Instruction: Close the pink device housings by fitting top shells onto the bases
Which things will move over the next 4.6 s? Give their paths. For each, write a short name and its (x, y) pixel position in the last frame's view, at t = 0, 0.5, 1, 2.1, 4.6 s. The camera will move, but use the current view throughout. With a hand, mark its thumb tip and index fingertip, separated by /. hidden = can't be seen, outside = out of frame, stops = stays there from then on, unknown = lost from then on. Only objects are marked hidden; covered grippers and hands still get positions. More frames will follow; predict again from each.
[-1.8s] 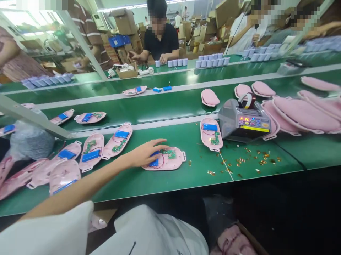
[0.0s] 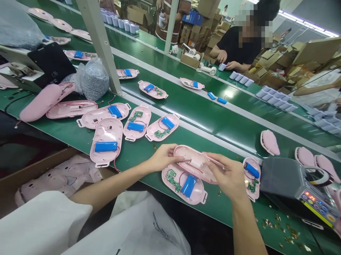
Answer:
pink base with battery and circuit board: (184, 185) (184, 185) (184, 185) (184, 185) (198, 173)
pink top shell: (197, 164) (213, 159) (215, 161) (189, 156) (233, 121)
pink base with battery and circuit board: (153, 90) (153, 90) (153, 90) (153, 90) (193, 171)
left hand: (189, 159)/(185, 155) (193, 155)/(190, 150) (195, 160)/(191, 157) (185, 158)/(186, 157) (191, 175)/(185, 155)
right hand: (208, 160)/(204, 156) (316, 221)/(301, 211) (334, 230)/(315, 232) (190, 151)/(193, 147) unknown

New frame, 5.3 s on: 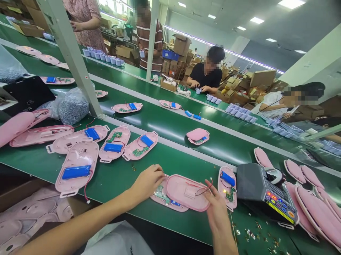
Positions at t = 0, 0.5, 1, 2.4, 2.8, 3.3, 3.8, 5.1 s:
pink base with battery and circuit board: (167, 198) (172, 193) (198, 141) hidden hidden hidden hidden hidden
pink top shell: (188, 193) (188, 190) (189, 187) (177, 174) (187, 176) (174, 170) (163, 168) (165, 169)
left hand: (163, 178)/(165, 179) (164, 175)/(167, 178) (167, 177)/(170, 180) (169, 169)/(169, 167) (176, 171)/(176, 166) (167, 170)/(171, 164) (161, 170)/(168, 163) (162, 171)/(168, 164)
right hand: (202, 188)/(203, 181) (192, 180)/(183, 181) (189, 170)/(184, 169) (207, 179)/(207, 175) (280, 214)/(269, 215) (183, 172)/(181, 175) (167, 165)/(167, 169) (166, 164)/(172, 165)

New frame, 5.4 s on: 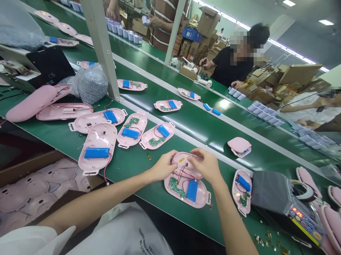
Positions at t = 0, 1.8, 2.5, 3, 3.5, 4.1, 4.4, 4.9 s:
pink top shell: (187, 165) (226, 134) stops
pink base with battery and circuit board: (168, 106) hidden (209, 169) (191, 196) (192, 197) (188, 198) stops
pink top shell: hidden hidden hidden (211, 196) (211, 194) (212, 189) (207, 186) (199, 176)

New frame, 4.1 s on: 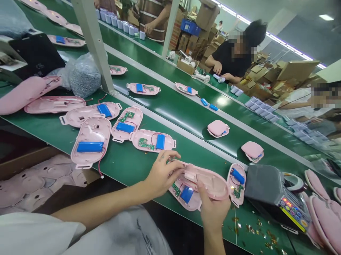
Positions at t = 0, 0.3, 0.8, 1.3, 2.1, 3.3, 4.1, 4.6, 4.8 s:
pink top shell: (205, 181) (201, 179) (193, 169) (185, 170) (183, 173) (187, 170) (190, 167) stops
left hand: (181, 167)/(183, 171) (182, 167)/(178, 157) (179, 164)/(179, 162) (180, 166)/(179, 164) (183, 167)/(179, 163) (187, 167)/(183, 167) (189, 164)/(185, 160) (189, 162)/(186, 158) (191, 163)/(188, 158)
right hand: (200, 180)/(206, 175) (200, 180)/(210, 173) (204, 171)/(214, 161) (187, 163)/(188, 165) (185, 168)/(191, 172) (189, 167)/(189, 166) (282, 220)/(278, 222) unknown

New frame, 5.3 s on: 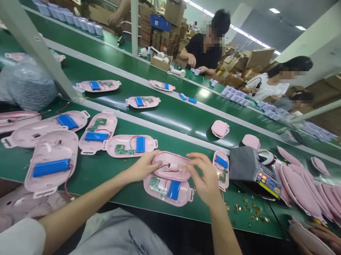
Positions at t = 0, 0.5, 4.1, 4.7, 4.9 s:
pink top shell: (172, 166) (168, 166) (208, 128) stops
pink base with battery and circuit board: (143, 102) (143, 102) (177, 176) (168, 176) (168, 176)
left hand: (165, 162)/(168, 159) (163, 162)/(166, 160) (165, 166)/(164, 169) (167, 157)/(165, 160) (168, 161)/(162, 151)
right hand: (191, 167)/(188, 170) (167, 158)/(166, 162) unknown

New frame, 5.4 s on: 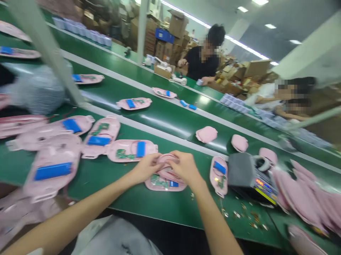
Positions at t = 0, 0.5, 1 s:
right hand: (166, 159)/(164, 157) (267, 199)/(252, 198) (184, 166)/(179, 170)

